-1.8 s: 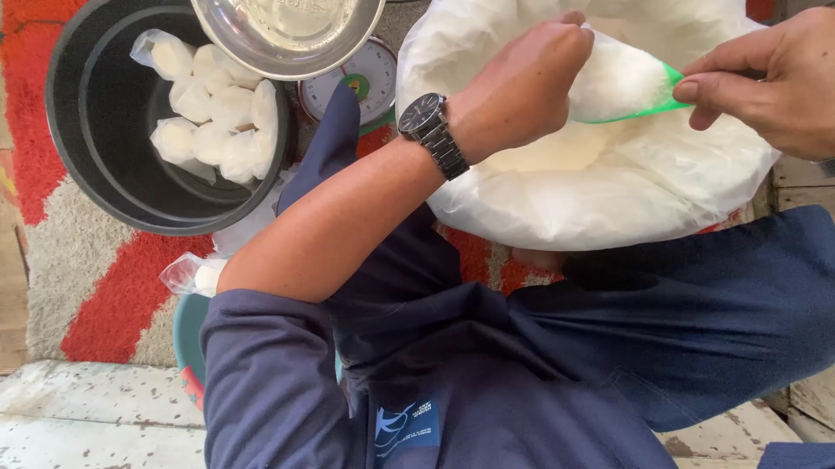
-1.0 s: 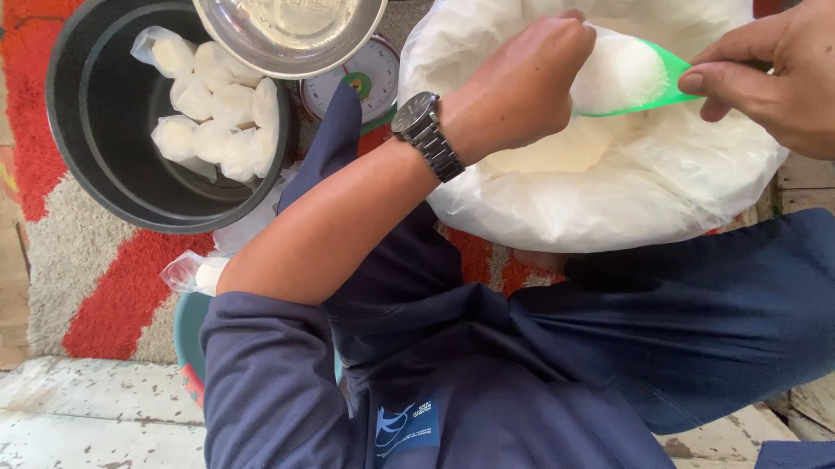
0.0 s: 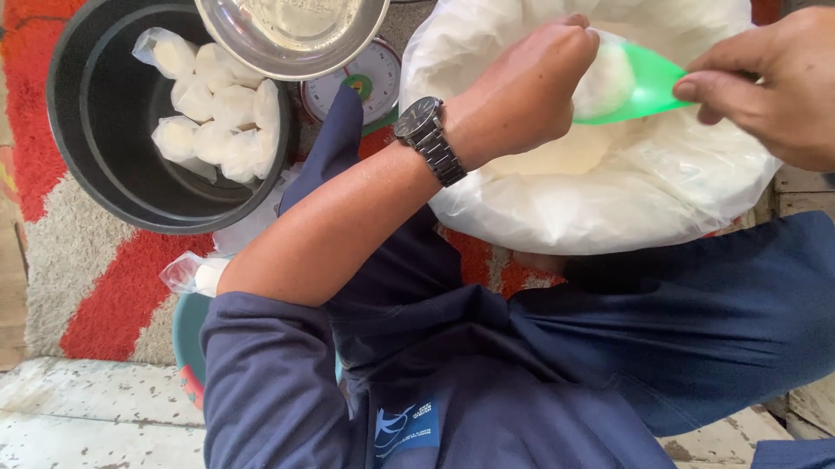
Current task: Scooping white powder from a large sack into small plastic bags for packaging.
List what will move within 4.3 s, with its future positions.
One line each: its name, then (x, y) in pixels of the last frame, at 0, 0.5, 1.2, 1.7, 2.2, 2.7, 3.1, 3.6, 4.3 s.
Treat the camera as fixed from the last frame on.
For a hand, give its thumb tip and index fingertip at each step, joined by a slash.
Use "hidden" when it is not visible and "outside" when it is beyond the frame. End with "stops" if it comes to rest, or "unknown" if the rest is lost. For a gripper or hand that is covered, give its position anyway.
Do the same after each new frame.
green plastic scoop: (633, 85) (635, 75) (621, 61) (627, 84) (626, 92) (625, 101) (712, 48) (639, 68) (636, 59)
open clear plastic bag: (590, 63) (594, 59) (579, 54) (583, 39) (588, 43) (587, 42) (587, 41) (582, 24) (582, 28)
left hand: (557, 80)/(577, 62) (557, 82)/(575, 66) (546, 75)/(570, 55) (523, 55)/(559, 22) (531, 60)/(572, 16) (530, 62)/(571, 12) (529, 60)/(564, 21) (539, 65)/(575, 23) (538, 67)/(578, 27)
right hand: (690, 79)/(691, 85) (697, 74)/(697, 75) (669, 87)/(699, 89) (666, 89)/(682, 91) (583, 126)/(585, 136) (680, 103)/(675, 109) (791, 86)/(761, 57) (707, 90)/(694, 57) (695, 76)/(691, 62)

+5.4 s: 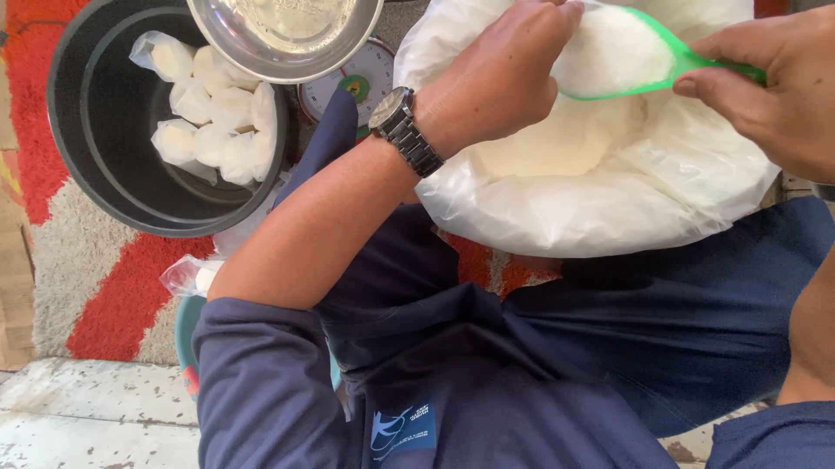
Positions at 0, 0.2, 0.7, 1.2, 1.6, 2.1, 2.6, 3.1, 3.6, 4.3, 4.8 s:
green plastic scoop: (629, 55) (629, 54) (628, 60) (626, 61) (632, 53) (629, 57) (626, 60) (626, 61) (625, 63) (617, 55) (612, 35)
open clear plastic bag: (574, 31) (574, 31) (575, 34) (576, 35) (577, 33) (577, 34) (576, 37) (575, 38) (577, 41) (574, 41) (555, 46)
right hand: (689, 74)/(685, 59) (691, 75)/(686, 56) (687, 80)/(683, 64) (684, 82)/(679, 67) (690, 78)/(685, 60) (690, 82)/(684, 63) (683, 82)/(684, 65) (683, 83)/(688, 74) (680, 82)/(690, 79) (665, 83)/(705, 85) (665, 61)/(686, 78)

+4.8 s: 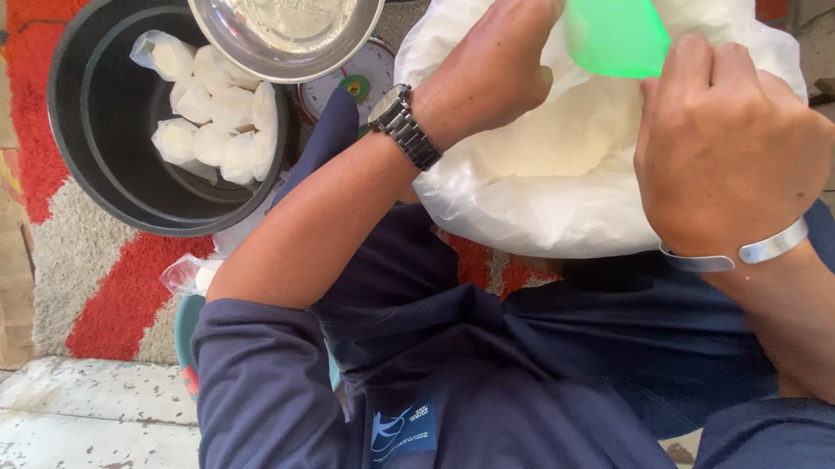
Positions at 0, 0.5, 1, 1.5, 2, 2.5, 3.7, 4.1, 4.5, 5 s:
green plastic scoop: (617, 35) (683, 51) (631, 53) (583, 119) (566, 137) (649, 91) (635, 57) (632, 67) stops
open clear plastic bag: (560, 46) (581, 48) (578, 51) (579, 51) (576, 52) (573, 46) (574, 31) stops
left hand: (530, 62)/(569, 9) (529, 62)/(562, 20) (526, 70)/(560, 26) (523, 68)/(557, 29) (523, 66)/(552, 30) (520, 67)/(562, 17) (532, 72)/(581, 13) (531, 77)/(583, 11) stops
right hand: (669, 62)/(690, 78) (740, 72)/(754, 54) (682, 61)/(686, 61) (603, 130)/(606, 126) (624, 137)/(621, 121) (727, 97)/(715, 77) (700, 74)/(696, 59) (703, 87)/(704, 73) (703, 83)/(704, 69) (697, 84)/(695, 71)

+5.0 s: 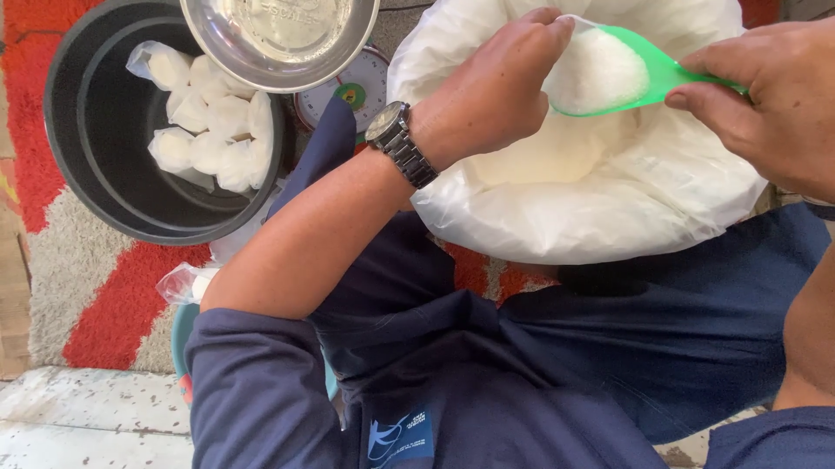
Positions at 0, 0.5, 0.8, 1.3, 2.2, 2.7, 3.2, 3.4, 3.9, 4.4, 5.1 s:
green plastic scoop: (620, 73) (618, 66) (618, 73) (618, 76) (616, 69) (619, 59) (608, 54) (613, 47) (605, 46) (605, 42) (612, 104)
open clear plastic bag: (565, 46) (564, 42) (564, 44) (564, 46) (567, 47) (565, 44) (558, 43) (557, 48) (555, 53) (547, 57) (558, 59)
left hand: (523, 88)/(567, 24) (524, 87)/(570, 25) (523, 87)/(572, 24) (524, 88)/(571, 33) (522, 91)/(569, 28) (522, 88)/(562, 39) (524, 85)/(556, 39) (528, 80)/(557, 30) (525, 81)/(557, 22) (524, 90)/(550, 18) (510, 79)/(546, 28)
right hand: (684, 92)/(682, 79) (682, 87)/(683, 74) (680, 93)/(684, 82) (675, 93)/(680, 82) (678, 93)/(692, 88) (670, 95)/(693, 80) (659, 83)/(690, 79) (665, 83)/(693, 68) (654, 83)/(684, 70) (652, 70)/(684, 65) (661, 104)/(669, 100)

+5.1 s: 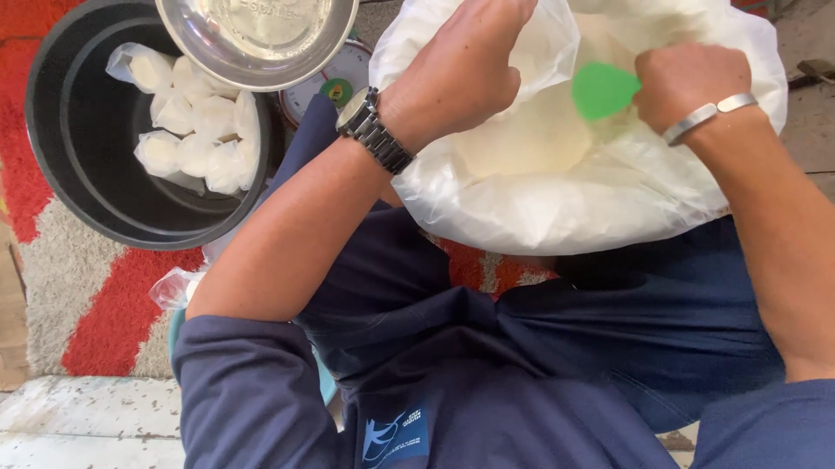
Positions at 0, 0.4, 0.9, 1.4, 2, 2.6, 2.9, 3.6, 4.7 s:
green plastic scoop: (605, 91) (605, 90) (553, 149) (580, 107) (645, 45) (609, 50) (606, 51) stops
left hand: (497, 68)/(531, 13) (495, 65)/(532, 21) (496, 65)/(539, 14) (495, 64)/(532, 13) (503, 62)/(546, 2) (507, 64)/(556, 5) (508, 64)/(556, 5) (511, 69)/(558, 6) (511, 73)/(548, 18)
right hand: (654, 91)/(662, 85) (652, 88)/(660, 78) (567, 148)/(571, 140) (643, 115)/(646, 97) (734, 61)/(728, 39) (675, 65)/(666, 54) (671, 63)/(669, 51) (668, 69)/(670, 58) (662, 72)/(673, 61)

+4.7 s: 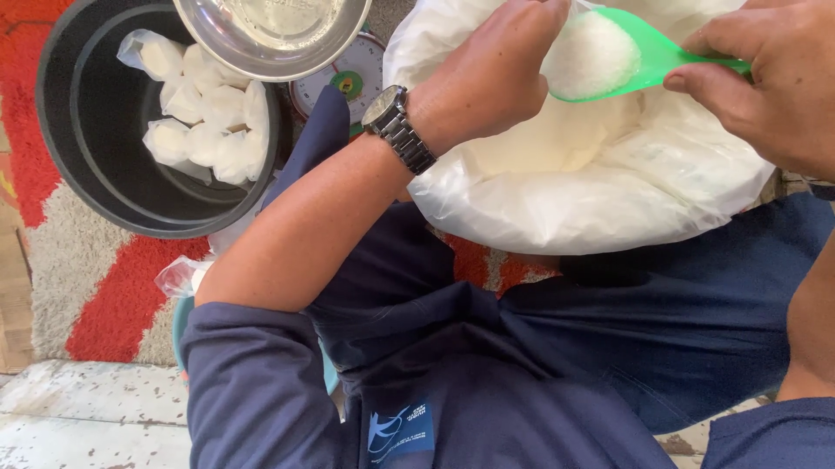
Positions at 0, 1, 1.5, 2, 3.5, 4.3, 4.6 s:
green plastic scoop: (617, 56) (619, 47) (619, 54) (613, 57) (616, 69) (552, 149) (549, 142)
left hand: (523, 72)/(563, 16) (521, 69)/(562, 16) (522, 74)/(565, 17) (521, 74)/(562, 24) (514, 68)/(548, 19) (506, 68)/(545, 25) (511, 68)/(541, 31)
right hand: (677, 72)/(689, 61) (677, 66)/(691, 50) (677, 72)/(691, 57) (670, 73)/(688, 66) (662, 76)/(677, 66) (571, 150)/(574, 145) (601, 145)/(604, 135)

